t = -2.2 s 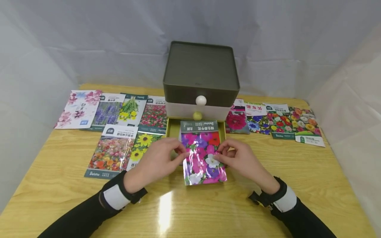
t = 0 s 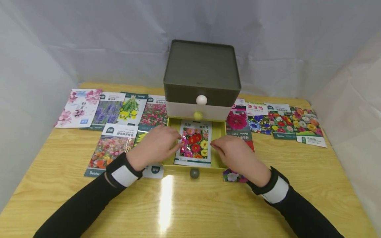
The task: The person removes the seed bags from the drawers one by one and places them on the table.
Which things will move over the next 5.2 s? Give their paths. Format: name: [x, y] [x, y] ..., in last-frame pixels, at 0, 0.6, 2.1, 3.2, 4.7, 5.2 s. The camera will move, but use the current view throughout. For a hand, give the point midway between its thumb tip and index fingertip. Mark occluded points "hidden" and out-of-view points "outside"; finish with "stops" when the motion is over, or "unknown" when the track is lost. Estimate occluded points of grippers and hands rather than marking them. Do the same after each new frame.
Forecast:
white seed bag with red and yellow flowers: [194, 143] [194, 143] [211, 156] [269, 158] stops
left hand: [177, 144] [178, 147] [189, 165] [186, 156] [177, 92] [177, 93]
right hand: [209, 147] [201, 149] [221, 152] [276, 156] [187, 173] [187, 164]

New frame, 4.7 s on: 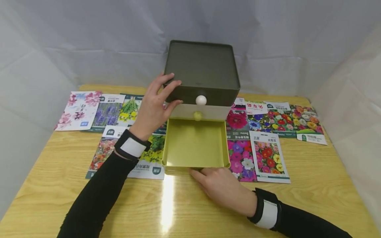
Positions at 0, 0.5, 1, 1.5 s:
yellow-green drawer with dark knob: [196, 144] [196, 139] [196, 129] hidden
right hand: [188, 173] [188, 165] [188, 146] unknown

